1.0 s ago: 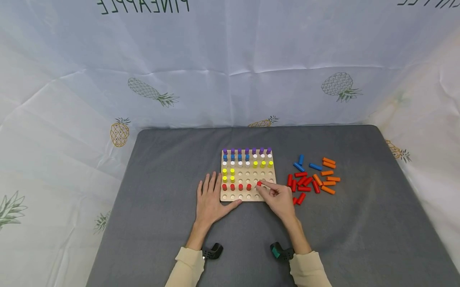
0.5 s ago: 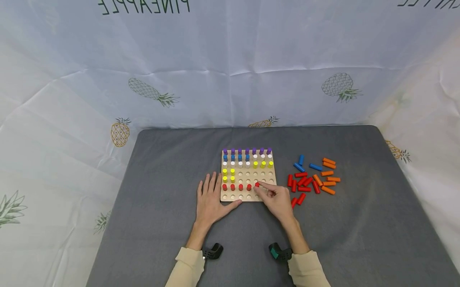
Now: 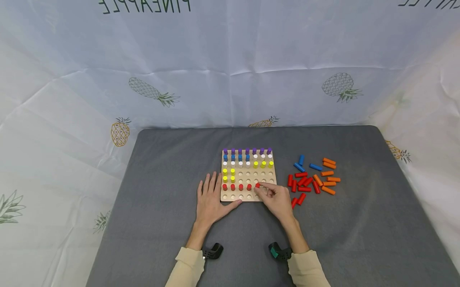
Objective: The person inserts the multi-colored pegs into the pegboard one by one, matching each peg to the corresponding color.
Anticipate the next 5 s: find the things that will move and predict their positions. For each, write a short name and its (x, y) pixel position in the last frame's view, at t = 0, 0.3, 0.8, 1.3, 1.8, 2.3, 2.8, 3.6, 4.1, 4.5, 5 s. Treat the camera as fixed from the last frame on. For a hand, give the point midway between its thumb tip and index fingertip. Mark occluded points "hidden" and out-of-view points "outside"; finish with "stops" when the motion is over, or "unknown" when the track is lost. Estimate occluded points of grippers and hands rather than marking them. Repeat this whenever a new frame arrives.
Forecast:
red peg: (290, 180) (290, 180) (290, 180) (290, 180) (291, 179) (291, 178) (288, 178) (286, 175) (285, 175) (276, 181) (267, 184)
right hand: (256, 188) (256, 188) (257, 187) (277, 179) (291, 176) (291, 178) (288, 179) (287, 176) (285, 177) (275, 183) (266, 187)

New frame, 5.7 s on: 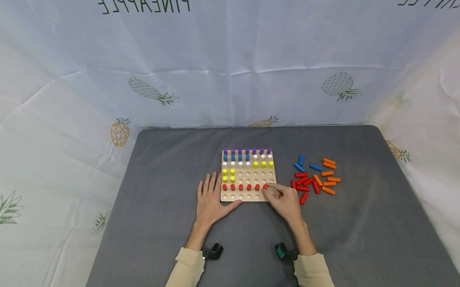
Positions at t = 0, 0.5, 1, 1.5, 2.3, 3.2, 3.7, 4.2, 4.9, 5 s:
red peg: (300, 175) (300, 175) (300, 175) (300, 175) (300, 175) (300, 174) (300, 173) (296, 170) (281, 175) (279, 176)
right hand: (264, 190) (264, 190) (265, 189) (277, 183) (298, 177) (298, 176) (297, 174) (295, 172) (280, 178) (278, 180)

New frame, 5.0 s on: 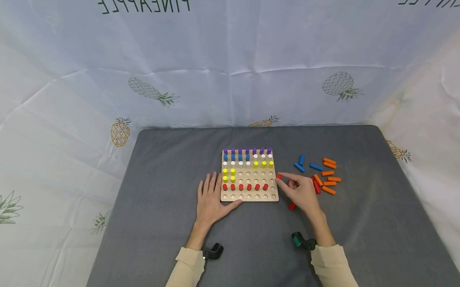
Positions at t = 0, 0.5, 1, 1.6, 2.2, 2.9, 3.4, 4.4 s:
red peg: (279, 176) (274, 183) (275, 184) stops
right hand: (278, 180) (273, 186) (274, 188) (273, 189) (274, 189) (289, 182) stops

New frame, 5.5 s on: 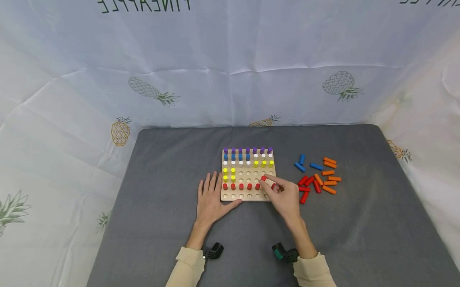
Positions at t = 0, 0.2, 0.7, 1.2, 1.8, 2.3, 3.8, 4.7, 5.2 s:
red peg: (263, 179) (250, 183) (230, 195) (225, 196) stops
right hand: (262, 181) (248, 186) (228, 196) (223, 198) (223, 197) (224, 196) (287, 213) (292, 213) (290, 208)

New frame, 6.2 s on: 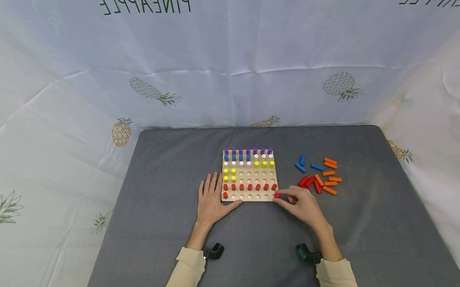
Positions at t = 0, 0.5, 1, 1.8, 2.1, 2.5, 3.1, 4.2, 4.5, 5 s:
red peg: (277, 195) (258, 196) (237, 196) stops
right hand: (276, 201) (256, 201) (236, 199) (231, 199) (231, 198) (231, 197) (233, 195) (308, 178) (316, 181) (318, 184)

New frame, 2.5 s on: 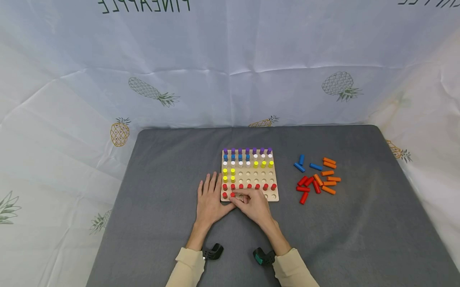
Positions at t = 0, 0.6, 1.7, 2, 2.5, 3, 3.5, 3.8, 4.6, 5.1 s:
red peg: (316, 187) (316, 187) (316, 187) (316, 187) (316, 184) (318, 183) (313, 178) (305, 176) (259, 185) (241, 196)
right hand: (230, 197) (233, 195) (307, 178) (315, 181) (317, 184) (319, 181) (315, 178) (305, 178) (258, 188) (240, 197)

